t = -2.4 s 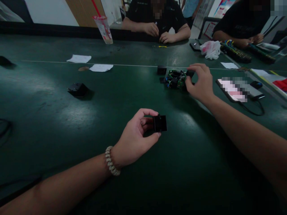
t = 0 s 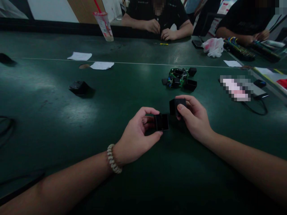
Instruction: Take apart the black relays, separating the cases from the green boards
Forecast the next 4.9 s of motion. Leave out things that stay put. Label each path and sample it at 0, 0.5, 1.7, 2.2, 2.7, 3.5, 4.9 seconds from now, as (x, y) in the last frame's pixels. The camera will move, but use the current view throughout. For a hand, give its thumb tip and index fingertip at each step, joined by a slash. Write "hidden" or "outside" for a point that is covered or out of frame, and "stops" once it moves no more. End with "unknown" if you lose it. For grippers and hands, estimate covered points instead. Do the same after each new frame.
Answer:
black relay case: (178, 107) (178, 111) (176, 110) (176, 109) (175, 111) (177, 108) (175, 101)
right hand: (175, 107)/(177, 100) (172, 118)/(179, 102) (170, 121)/(173, 102) (174, 119)/(170, 108) (172, 121)/(173, 110) (174, 118)/(176, 104) (173, 106)/(179, 100)

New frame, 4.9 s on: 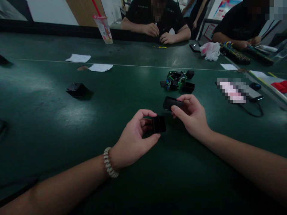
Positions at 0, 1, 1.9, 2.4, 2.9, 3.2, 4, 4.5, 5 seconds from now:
flat black cover plate: (163, 84) (163, 84) hidden hidden hidden (158, 90) (160, 120) (160, 119) (160, 123)
right hand: (171, 108)/(177, 103) (181, 96)/(181, 91) (168, 83)/(176, 67) (158, 82)/(158, 78) (155, 85)/(153, 88) (159, 91)/(163, 95) (168, 126)/(162, 124) (164, 129)/(164, 122) (164, 130)/(160, 122)

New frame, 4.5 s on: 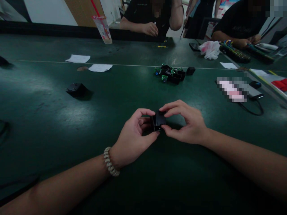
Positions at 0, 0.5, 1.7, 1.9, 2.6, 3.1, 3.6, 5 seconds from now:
flat black cover plate: (160, 118) (159, 122) (160, 123) (160, 123) (161, 123) (169, 118) (185, 88) (186, 84)
right hand: (163, 128)/(164, 121) (163, 129)/(160, 121) (162, 132)/(158, 120) (162, 132)/(159, 119) (163, 131)/(161, 118) (169, 103)/(169, 102) (182, 91)/(183, 79) (156, 82)/(156, 76)

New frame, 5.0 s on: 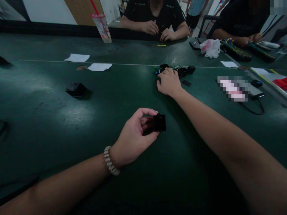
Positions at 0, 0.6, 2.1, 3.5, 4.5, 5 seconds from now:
small green circuit board: hidden (160, 75) (158, 124) (160, 111) hidden hidden
right hand: (156, 82)/(156, 75) (159, 71)/(159, 70) (158, 133)/(153, 122) (168, 110)/(168, 113) (166, 79)/(165, 73) (158, 75)/(160, 70)

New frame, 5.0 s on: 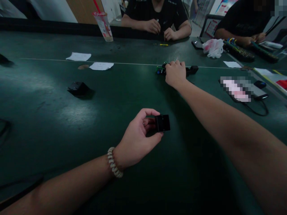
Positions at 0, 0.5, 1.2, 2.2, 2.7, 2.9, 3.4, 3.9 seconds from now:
open black relay case: (162, 123) (162, 117) (157, 117) (156, 119) stops
left hand: (166, 135)/(160, 116) (158, 117)/(155, 108) (151, 112)/(155, 110) (152, 117)/(156, 110) (152, 117)/(156, 110) (152, 117)/(156, 110) (152, 117)/(156, 110) (154, 121)/(155, 112)
right hand: (161, 74)/(163, 69) (163, 68)/(164, 71) (154, 79)/(160, 75) (157, 68)/(162, 66) (163, 69)/(163, 65) (163, 66)/(163, 64) (161, 68)/(161, 69) (171, 108)/(170, 96)

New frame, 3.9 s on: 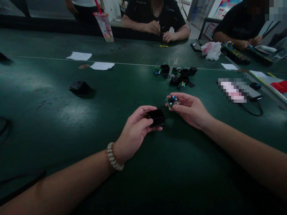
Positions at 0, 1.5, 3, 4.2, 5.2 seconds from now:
open black relay case: (156, 118) (162, 120) (164, 130) (164, 133) (155, 113)
green relay board with blue coil: (172, 102) (184, 115) (177, 136) (176, 137) (177, 121)
left hand: (156, 120)/(157, 111) (166, 128)/(167, 115) (174, 141)/(177, 133) (174, 143)/(178, 131) (160, 119)/(153, 109)
right hand: (172, 107)/(171, 96) (180, 130)/(183, 110) (181, 143)/(174, 132) (179, 142)/(173, 132) (179, 130)/(178, 116)

